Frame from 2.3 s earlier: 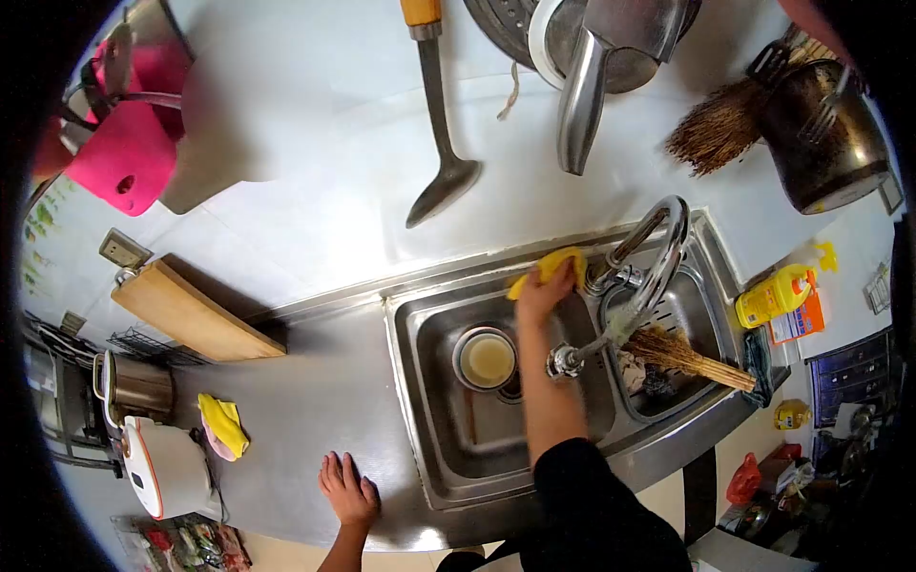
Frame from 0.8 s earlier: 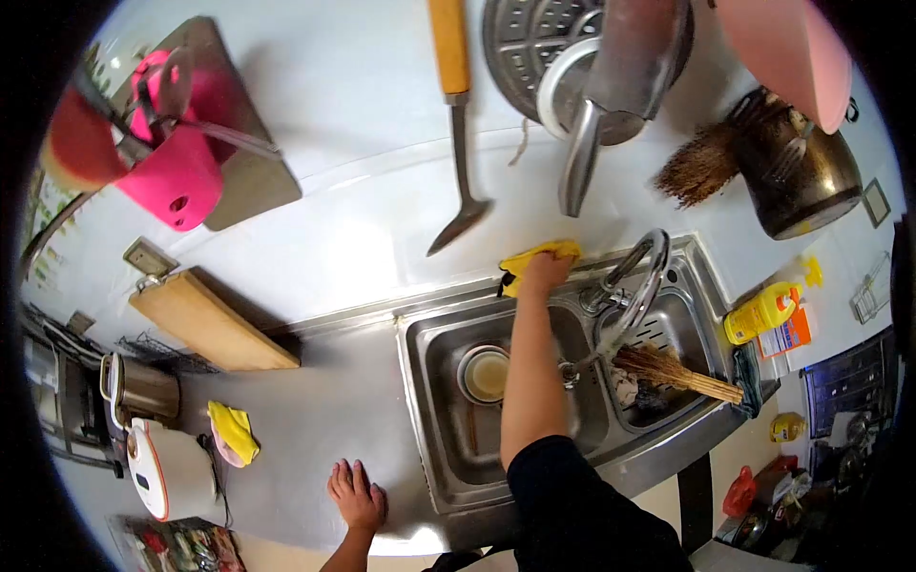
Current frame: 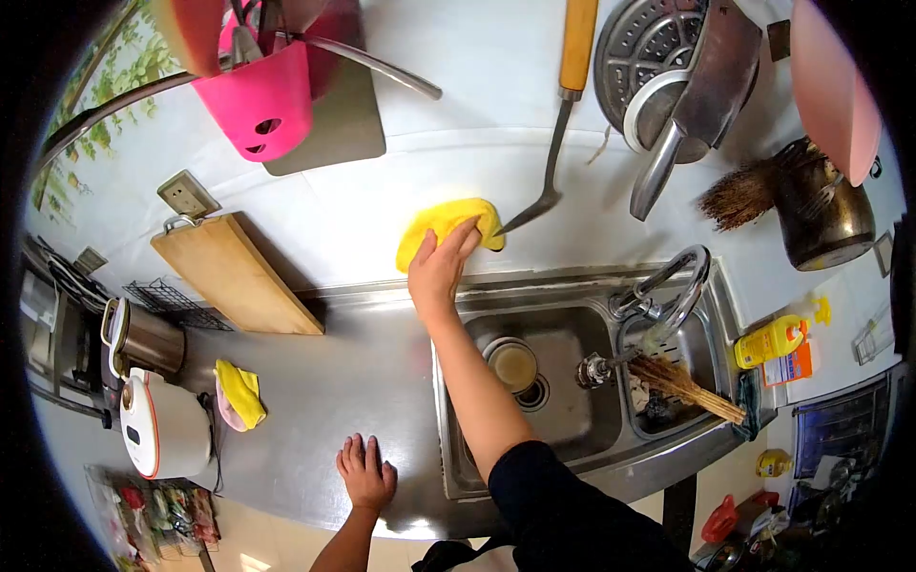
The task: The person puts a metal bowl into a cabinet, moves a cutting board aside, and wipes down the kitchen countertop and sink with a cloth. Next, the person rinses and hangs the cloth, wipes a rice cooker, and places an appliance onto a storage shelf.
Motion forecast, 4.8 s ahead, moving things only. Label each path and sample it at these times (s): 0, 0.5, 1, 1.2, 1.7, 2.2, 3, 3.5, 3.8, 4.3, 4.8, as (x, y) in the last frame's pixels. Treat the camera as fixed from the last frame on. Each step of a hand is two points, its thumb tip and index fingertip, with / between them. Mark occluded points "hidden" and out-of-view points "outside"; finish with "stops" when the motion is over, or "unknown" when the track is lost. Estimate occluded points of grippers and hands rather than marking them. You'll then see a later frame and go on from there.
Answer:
yellow and gray cleaning cloth: (448, 227) (432, 219) (419, 192) (434, 175) (440, 164) (431, 192) (439, 8) (437, 83) (401, 217) (372, 236) (380, 228)
right hand: (425, 234)/(470, 216) (414, 217)/(464, 196) (393, 206)/(431, 167) (421, 177)/(474, 154) (435, 157)/(500, 133) (415, 200)/(462, 160) (413, 47)/outside (427, 118)/(401, 67) (391, 240)/(372, 209) (374, 265)/(352, 232) (369, 247)/(351, 219)

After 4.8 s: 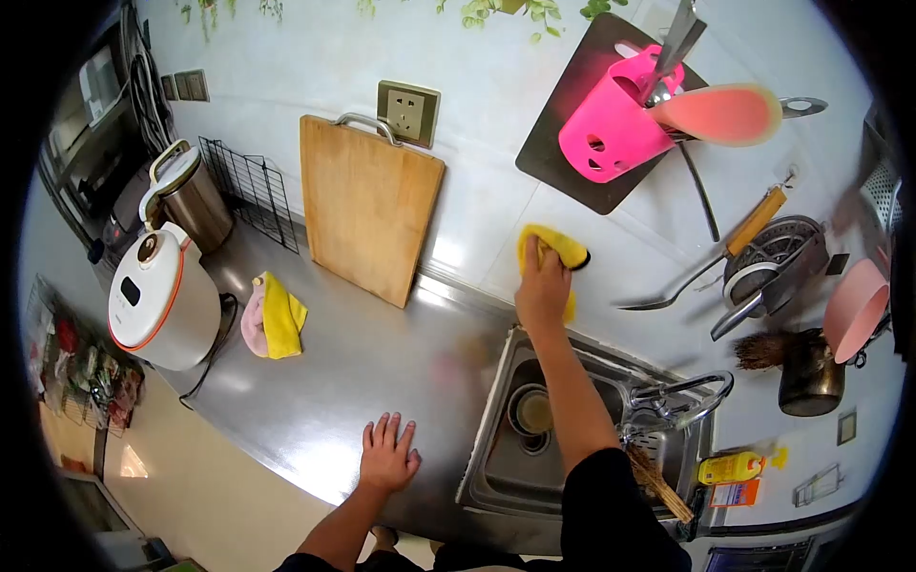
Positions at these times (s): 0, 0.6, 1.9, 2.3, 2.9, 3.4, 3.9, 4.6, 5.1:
yellow and gray cleaning cloth: (551, 257) (541, 268) (565, 302) (548, 291) (561, 300) (561, 327) (588, 338) (597, 343) (494, 331)
right hand: (530, 266)/(533, 237) (526, 286)/(529, 255) (559, 302)/(591, 293) (543, 293)/(561, 275) (554, 306)/(556, 287) (542, 322)/(558, 308) (572, 338)/(580, 322) (587, 356)/(590, 342) (508, 352)/(498, 341)

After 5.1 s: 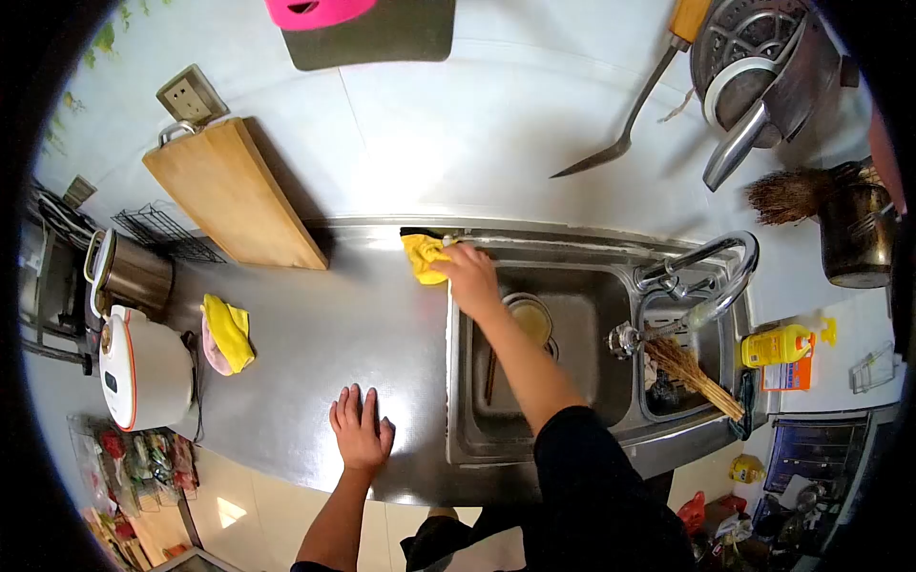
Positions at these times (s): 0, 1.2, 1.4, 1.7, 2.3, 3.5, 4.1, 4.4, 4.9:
yellow and gray cleaning cloth: (428, 256) (425, 387) (446, 454) (581, 453) (549, 480) (622, 479) (583, 386) (577, 350) (575, 349)
left hand: (383, 421)/(371, 393) (381, 421)/(370, 394) (380, 426)/(370, 397) (377, 497)/(371, 475) (409, 527)/(410, 509) (564, 446)/(560, 432) (579, 369)/(590, 364) (573, 336)/(577, 331) (567, 336)/(567, 329)
right hand: (453, 274)/(437, 265) (441, 422)/(424, 403) (451, 481)/(435, 466) (588, 471)/(581, 459) (550, 495)/(542, 480) (637, 468)/(623, 455) (667, 355)/(673, 337) (688, 268)/(696, 259) (693, 269)/(689, 281)

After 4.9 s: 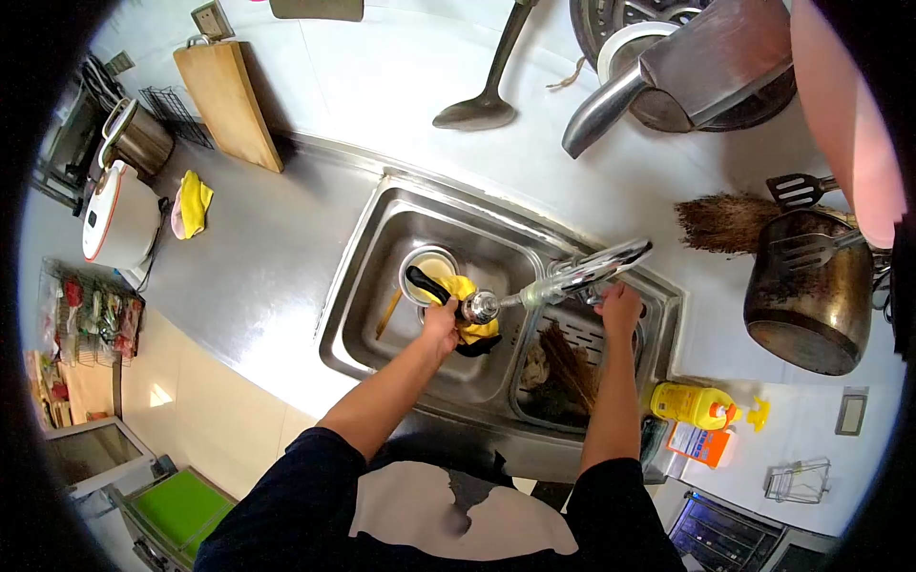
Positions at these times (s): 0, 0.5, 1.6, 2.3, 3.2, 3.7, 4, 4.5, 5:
yellow and gray cleaning cloth: (459, 310) (454, 317) (450, 303) (456, 309) (453, 319) (434, 310) (429, 297) (426, 310) (419, 307)
left hand: (454, 294)/(459, 290) (446, 314)/(450, 296) (444, 298)/(448, 284) (452, 299)/(461, 290) (454, 316)/(440, 292) (420, 289)/(435, 290) (422, 279)/(439, 280) (418, 288)/(435, 294) (417, 279)/(434, 280)
right hand: (613, 281)/(608, 293) (621, 306)/(627, 300) (458, 301)/(457, 298) (457, 315)/(464, 310) (499, 323)/(495, 309) (418, 299)/(423, 295) (439, 266)/(427, 281) (429, 267)/(423, 284) (419, 265)/(414, 290)

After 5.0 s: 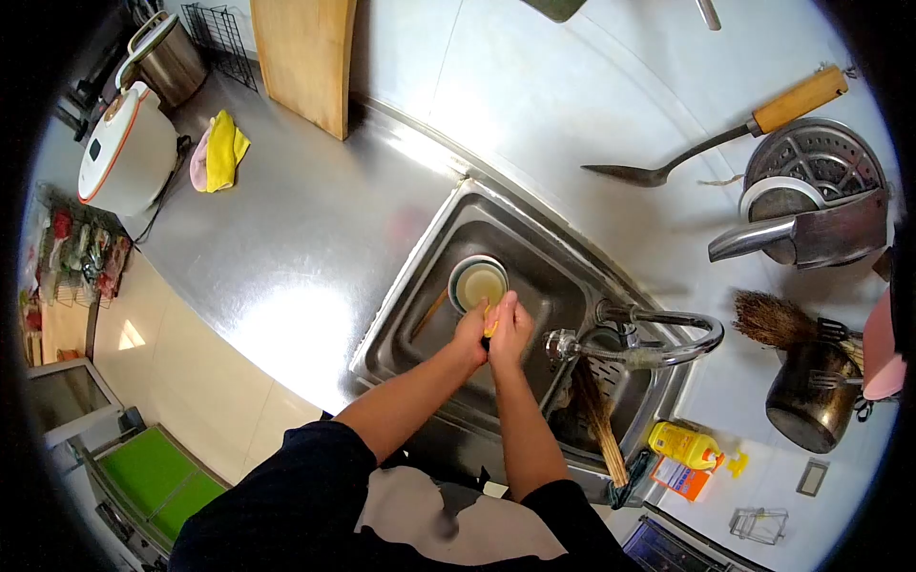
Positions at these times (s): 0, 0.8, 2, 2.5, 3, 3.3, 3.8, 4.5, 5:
yellow and gray cleaning cloth: (490, 330) (480, 343) (367, 426) (147, 469) (114, 409) (81, 348) (87, 269) (91, 172) (82, 173)
left hand: (484, 297)/(501, 302) (477, 310)/(490, 313) (365, 503)/(356, 484) (119, 504)/(119, 483) (94, 405)/(99, 389) (82, 369)/(74, 342) (76, 262)/(89, 258) (74, 200)/(72, 172) (80, 166)/(82, 146)
right hand: (509, 294)/(495, 316) (507, 292)/(487, 315) (431, 425)/(427, 413) (187, 458)/(181, 433) (112, 386)/(119, 378) (77, 343)/(80, 321) (83, 272)/(88, 260) (90, 165)/(99, 133) (82, 171)/(87, 143)

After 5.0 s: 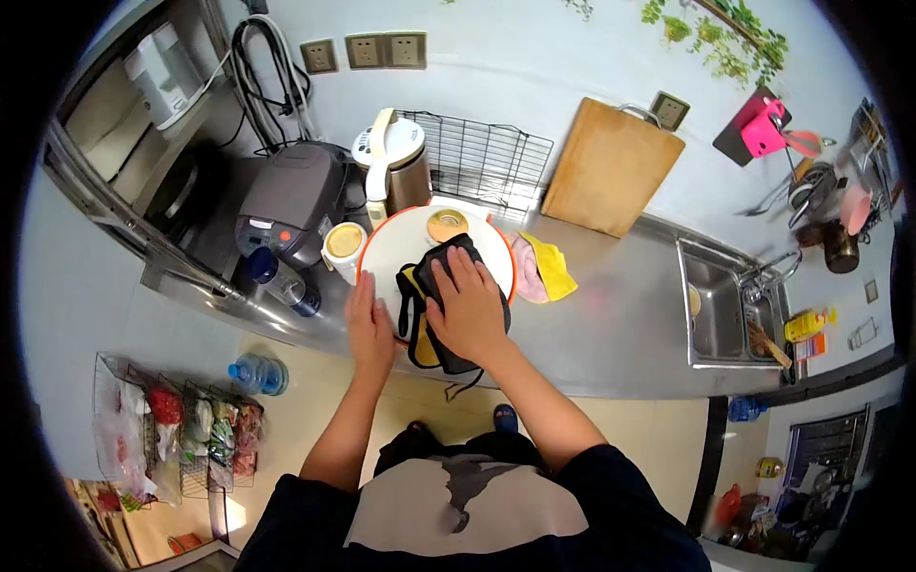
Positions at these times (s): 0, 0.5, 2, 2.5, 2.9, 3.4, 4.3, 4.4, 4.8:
yellow and gray cleaning cloth: (445, 303) (444, 307) (445, 358) (472, 357) (469, 367) (434, 355) (359, 289) (360, 306) (376, 376)
left hand: (377, 303)/(366, 275) (365, 311)/(375, 278) (393, 333)/(374, 286) (396, 332)/(372, 283) (378, 348)/(348, 314) (371, 378)/(363, 355) (367, 285)/(352, 264) (370, 306)/(355, 285) (379, 382)/(373, 357)
right hand: (434, 303)/(443, 261) (443, 320)/(439, 290) (442, 356)/(459, 355) (475, 348)/(479, 336) (478, 362)/(484, 336) (373, 389)/(372, 376) (429, 311)/(441, 280) stops

